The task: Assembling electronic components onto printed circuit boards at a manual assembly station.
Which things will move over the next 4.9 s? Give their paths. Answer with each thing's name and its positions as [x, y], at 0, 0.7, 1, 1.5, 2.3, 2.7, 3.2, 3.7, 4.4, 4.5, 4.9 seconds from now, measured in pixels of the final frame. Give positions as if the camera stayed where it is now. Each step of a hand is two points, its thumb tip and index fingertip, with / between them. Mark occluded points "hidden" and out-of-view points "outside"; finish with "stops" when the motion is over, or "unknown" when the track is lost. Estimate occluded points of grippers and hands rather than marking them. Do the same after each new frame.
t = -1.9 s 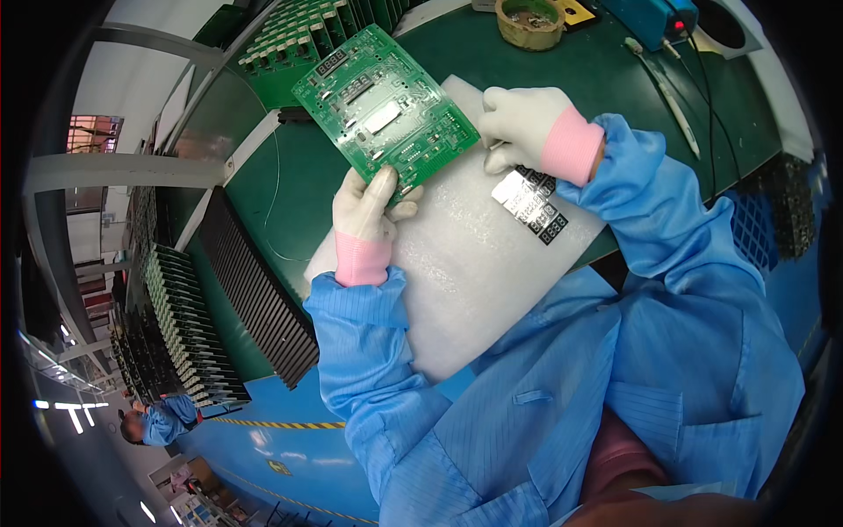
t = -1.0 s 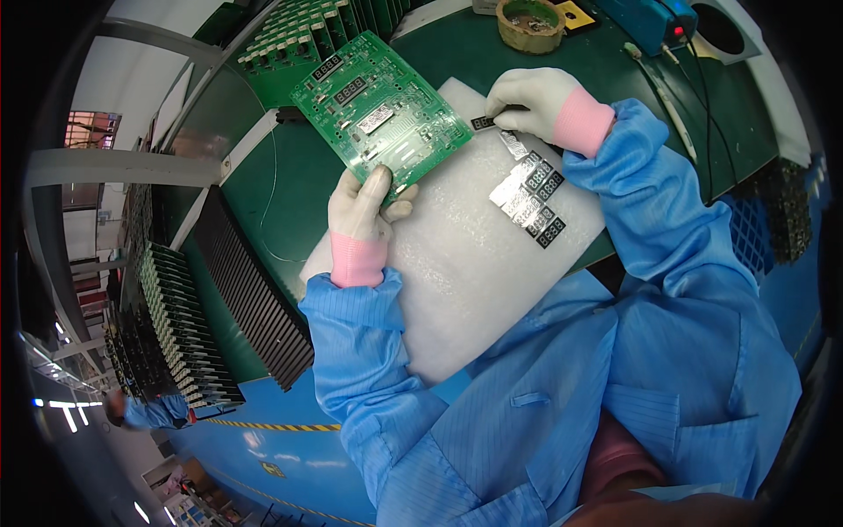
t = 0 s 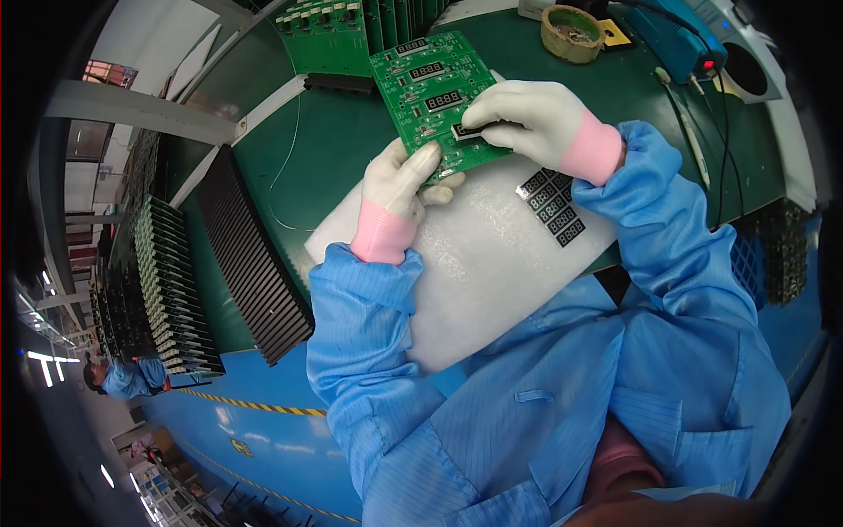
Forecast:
green circuit board: [439, 103] [449, 117] [449, 116] [453, 109] [322, 126] [237, 167] [255, 139] [294, 122] [283, 155] [285, 156] [292, 146]
black four-digit display module: [472, 129] [470, 140] [469, 139] [472, 142] [349, 181] [251, 185] [270, 157] [304, 162] [295, 179] stops
left hand: [431, 148]/[439, 138] [435, 148]/[446, 137] [433, 148]/[446, 136] [435, 151]/[449, 138] [323, 201]/[335, 182] [239, 203]/[246, 195] [253, 180]/[261, 169] [290, 182]/[302, 164] [276, 196]/[259, 199] [280, 195]/[257, 195] [411, 116]/[407, 90]
right hand: [496, 134]/[472, 121] [484, 145]/[471, 137] [482, 147]/[470, 140] [499, 126]/[477, 110] [522, 96]/[517, 48] [520, 100]/[507, 62] [517, 109]/[498, 77] [512, 115]/[491, 82] [514, 113]/[490, 80] [516, 108]/[492, 74] [525, 96]/[501, 64]

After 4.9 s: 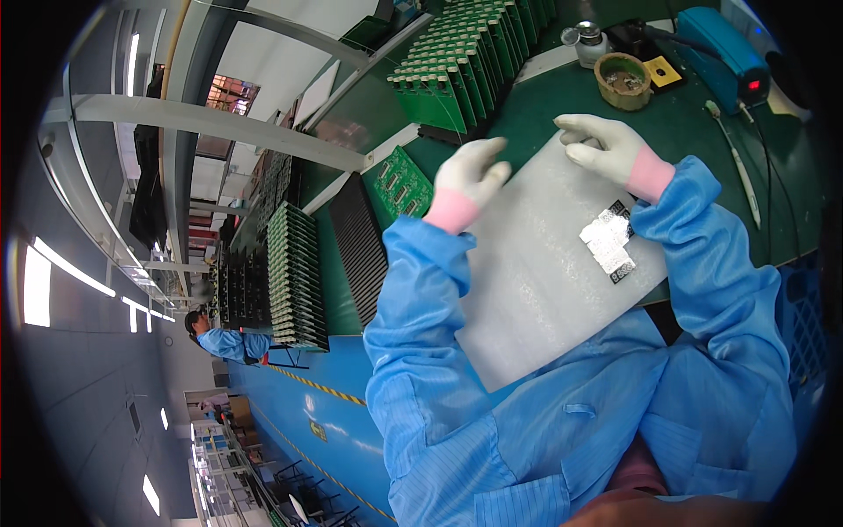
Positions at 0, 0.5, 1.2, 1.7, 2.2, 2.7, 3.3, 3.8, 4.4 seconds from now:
green circuit board: [429, 107] [427, 101] [354, 101] [525, 174] [548, 189] [548, 190] [530, 191] [548, 207] [548, 212]
black four-digit display module: hidden hidden hidden hidden [642, 172] [612, 150] [593, 172] [528, 137] [531, 143]
left hand: [495, 167]/[493, 145] [458, 116]/[444, 120] [351, 118]/[348, 129] [421, 149]/[430, 136] [511, 186]/[521, 178] [515, 187]/[525, 178] [496, 188]/[506, 180] [517, 194]/[530, 182] [519, 195]/[533, 182]
right hand: [576, 151]/[561, 121] [574, 162]/[559, 132] [570, 170]/[555, 141] [577, 171]/[559, 154] [651, 165]/[653, 144] [619, 166]/[609, 144] [604, 176]/[588, 167] [549, 138]/[533, 128] [549, 144]/[535, 138]

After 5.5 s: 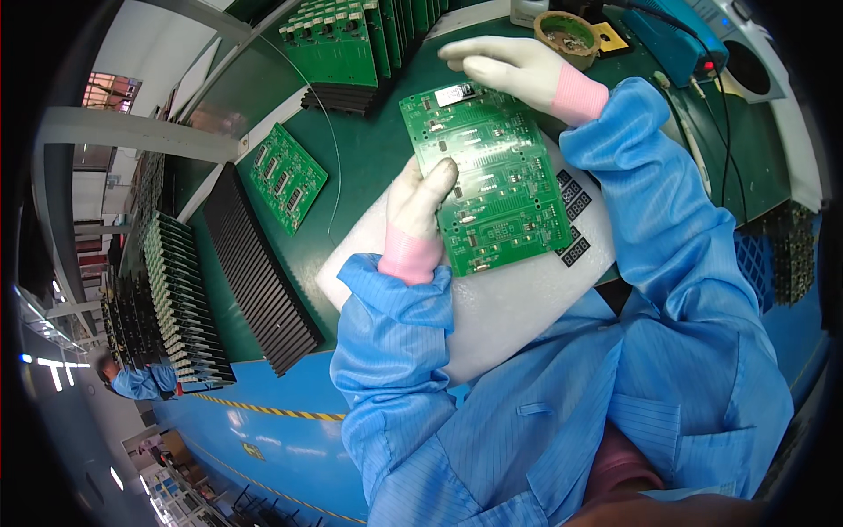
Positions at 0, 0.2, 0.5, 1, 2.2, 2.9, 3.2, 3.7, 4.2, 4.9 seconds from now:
green circuit board: [486, 179] [491, 188] [498, 226] [446, 170] [457, 184] [467, 196] [468, 196] [469, 197] [459, 179] [462, 179]
black four-digit display module: [454, 94] [467, 100] [451, 140] [391, 103] [396, 123] [413, 126] [413, 127] [415, 128] [400, 121] [402, 121]
black four-digit display module: [574, 252] [574, 252] [574, 252] [574, 252] [571, 198] [432, 151] [431, 153] [432, 155] [420, 145] [423, 145]
black four-digit display module: hidden hidden hidden hidden [559, 219] hidden hidden hidden [557, 219] [562, 197]
left hand: [449, 167]/[463, 147] [455, 167]/[467, 149] [442, 163]/[447, 150] [407, 161]/[427, 148] [400, 176]/[427, 160] [400, 173]/[427, 162] [399, 171]/[426, 162] stops
right hand: [469, 81]/[451, 67] [468, 97]/[459, 89] [457, 137]/[448, 132] [555, 164]/[534, 124] [583, 202]/[579, 187] [451, 144]/[431, 143] [451, 146]/[431, 145] [457, 131]/[432, 124] [567, 231]/[569, 204] [575, 203]/[568, 182]

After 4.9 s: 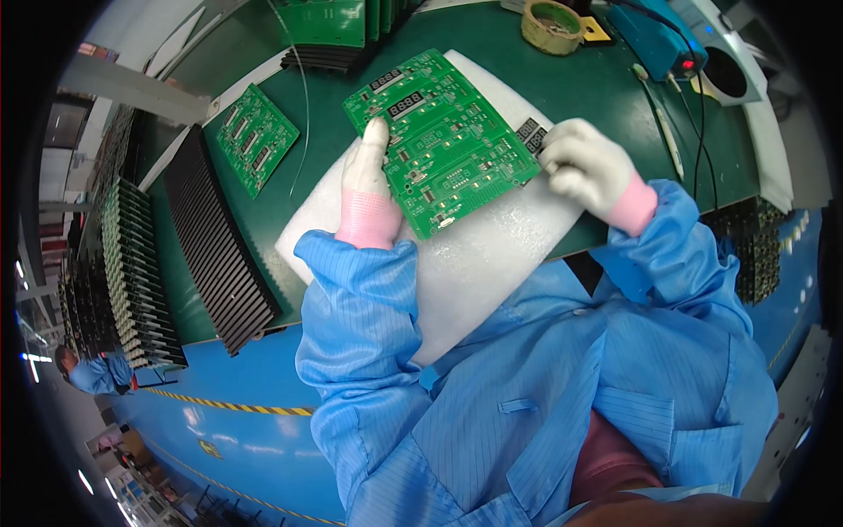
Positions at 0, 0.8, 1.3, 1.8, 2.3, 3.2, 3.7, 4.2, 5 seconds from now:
black four-digit display module: [544, 159] [427, 138] [429, 136] [428, 132] stops
black four-digit display module: hidden hidden hidden [529, 172] [528, 173] [452, 155] [444, 167] [443, 170] [453, 165]
right hand: [555, 168]/[548, 149] [452, 131]/[429, 130] [457, 127]/[428, 134] [521, 109]/[508, 89] [526, 186]/[534, 156] [474, 154]/[451, 136] [475, 160]/[446, 157] [474, 156]/[448, 158] [549, 167]/[546, 141]

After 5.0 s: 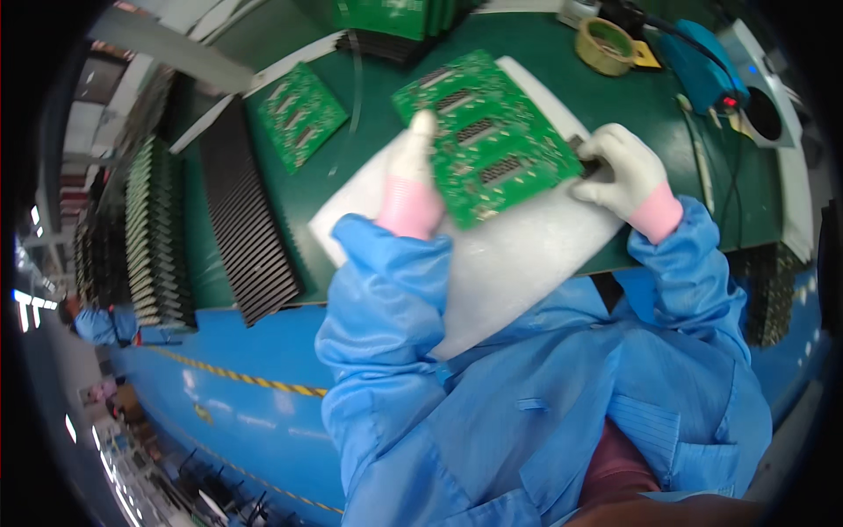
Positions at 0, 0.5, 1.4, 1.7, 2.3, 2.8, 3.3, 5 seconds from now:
green circuit board: [485, 137] [294, 115] [313, 110] [303, 108] stops
green circuit board: [381, 16] [381, 16] [381, 16] [381, 16] outside [487, 252] [478, 131] [487, 157]
black four-digit display module: [433, 76] [264, 85] hidden hidden hidden hidden hidden [288, 78]
black four-digit display module: [453, 101] [273, 104] hidden hidden hidden hidden hidden [292, 92]
black four-digit display module: [476, 130] [283, 124] hidden hidden hidden hidden hidden [301, 108]
black four-digit display module: [501, 170] [298, 148] hidden hidden hidden hidden hidden [309, 126]
black four-digit display module: hidden [590, 173] [590, 173] [590, 173] [590, 173] hidden hidden [460, 80]
left hand: [422, 119]/[448, 122] [250, 121]/[256, 121] [302, 89]/[275, 80] [425, 20]/outside outside [425, 176]/[462, 79] [447, 120]/[463, 99] [461, 136]/[471, 123]

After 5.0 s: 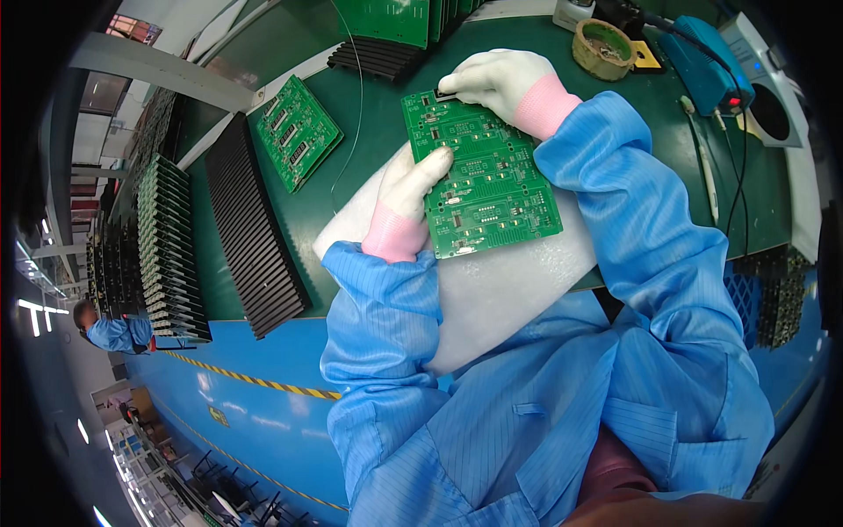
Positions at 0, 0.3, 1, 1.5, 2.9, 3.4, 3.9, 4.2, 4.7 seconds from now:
green circuit board: [481, 171] [483, 172] [483, 173] [484, 174] [485, 176] [486, 177] [488, 176] [496, 176] [462, 145]
black four-digit display module: [449, 94] [450, 95] [450, 94] [452, 94] [456, 93] [459, 95] [458, 93] [474, 88] [416, 74]
left hand: [448, 156]/[461, 139] [447, 156]/[459, 139] [448, 157]/[462, 138] [446, 156]/[459, 134] [449, 156]/[465, 137] [450, 158]/[466, 138] [445, 157]/[463, 136] [458, 156]/[475, 135] [414, 143]/[427, 125]
right hand: [469, 93]/[448, 88] [470, 96]/[449, 91] [472, 92]/[451, 89] [472, 91]/[453, 91] [476, 91]/[458, 86] [480, 89]/[460, 88] [474, 87]/[461, 77] [472, 85]/[472, 84] [556, 173]/[545, 159]

